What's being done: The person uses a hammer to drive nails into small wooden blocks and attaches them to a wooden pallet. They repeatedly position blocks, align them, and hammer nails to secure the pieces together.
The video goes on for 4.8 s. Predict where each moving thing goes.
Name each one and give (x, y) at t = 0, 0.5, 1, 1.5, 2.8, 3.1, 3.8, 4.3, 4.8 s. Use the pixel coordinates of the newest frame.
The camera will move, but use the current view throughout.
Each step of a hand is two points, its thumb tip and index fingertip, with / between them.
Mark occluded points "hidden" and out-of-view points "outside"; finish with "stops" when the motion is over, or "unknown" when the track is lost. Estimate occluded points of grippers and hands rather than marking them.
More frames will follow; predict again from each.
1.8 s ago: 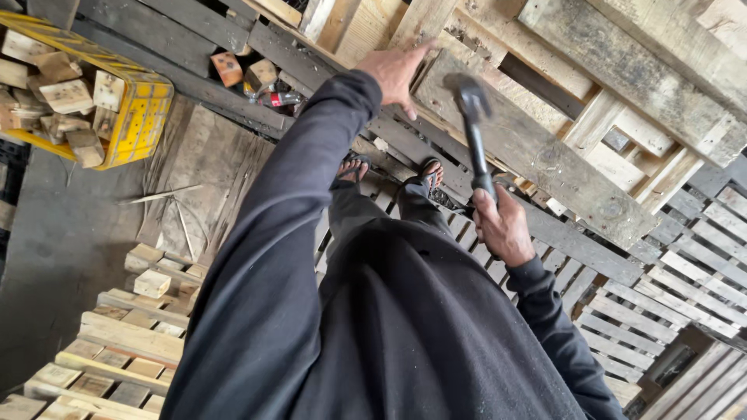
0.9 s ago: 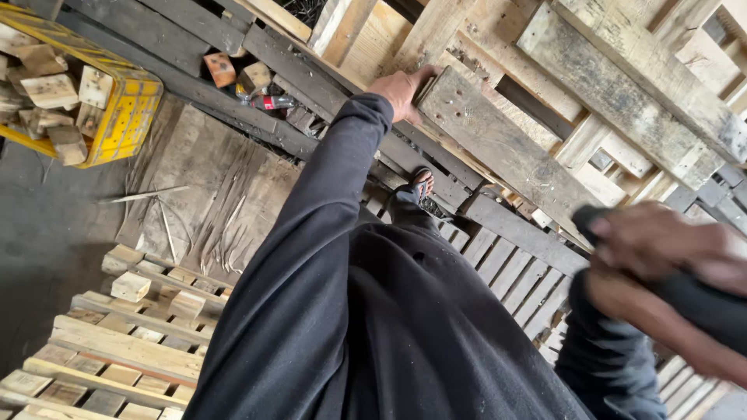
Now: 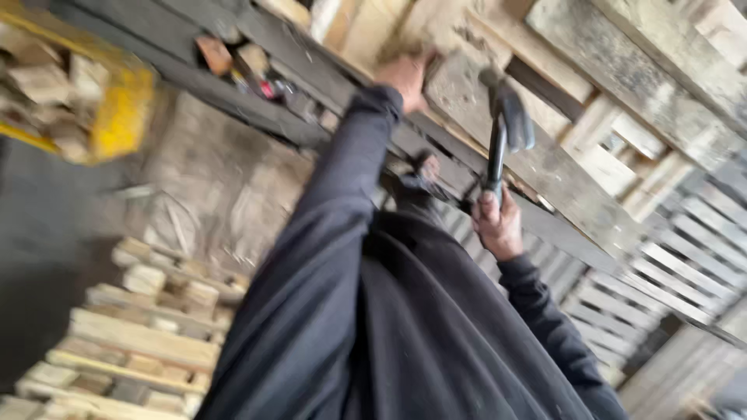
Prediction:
claw hammer with black handle: (497, 149) (580, 117) (653, 62) (697, 64) stops
weathered grey plank with attached blocks: (529, 157) (507, 150) (515, 159) (510, 130) (197, 308) (121, 280) (141, 295) (151, 283) (151, 283)
left hand: (429, 107)/(432, 53) (416, 104)/(399, 49) (471, 131)/(464, 149) (498, 100)/(475, 117) (239, 367)/(243, 345) (214, 325)/(218, 312) (197, 311)/(206, 297) (171, 287)/(165, 285) (198, 281)/(203, 285)
right hand: (486, 182)/(481, 193) (575, 164)/(591, 159) (644, 112)/(666, 101) (546, 153)/(549, 150) (179, 298)/(169, 287) (109, 288)/(104, 276) (103, 302)/(79, 307) (151, 280)/(157, 273) (197, 261)/(206, 257)

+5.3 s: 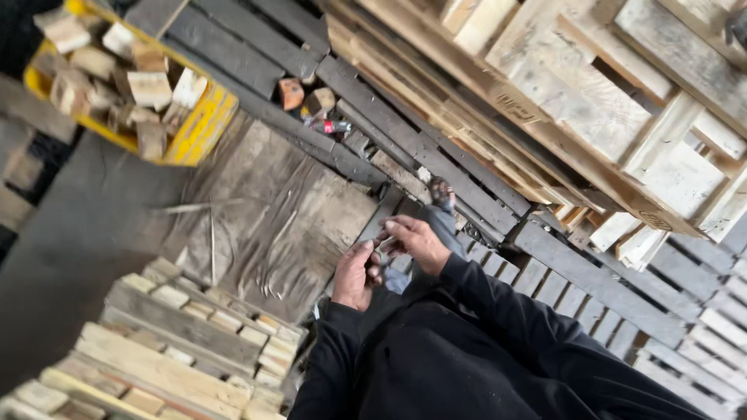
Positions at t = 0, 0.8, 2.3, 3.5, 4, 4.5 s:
pale wooden block with nail holes: hidden outside (521, 119) stops
wooden block with dark stamped side: hidden outside (570, 138) (567, 137) (569, 138) (592, 129)
left hand: (365, 243)/(371, 246) outside (500, 132)/(522, 84) (533, 114)/(519, 68) (502, 136)/(522, 87) (500, 135)/(520, 89)
right hand: (393, 226)/(383, 223) outside (561, 164)/(580, 116) (554, 162)/(576, 116) (562, 167)/(579, 117) (571, 165)/(591, 124)

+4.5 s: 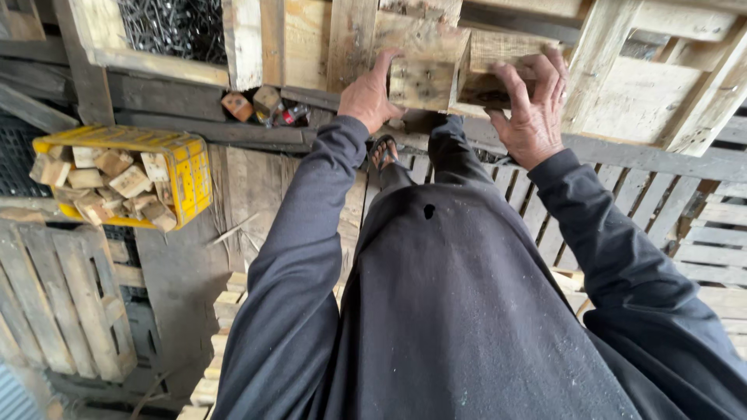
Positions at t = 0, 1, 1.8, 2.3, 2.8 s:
wooden block with dark stamped side: (500, 70) (483, 84) (470, 108) (468, 111) (478, 65)
left hand: (403, 113)/(399, 52) (403, 113)/(400, 49) (410, 41)/(403, 34) (407, 34)/(400, 28) (375, 68)/(368, 15)
right hand: (493, 117)/(488, 75) (482, 117)/(493, 54) (466, 146)/(483, 104) (466, 148)/(481, 101) (478, 112)/(492, 43)

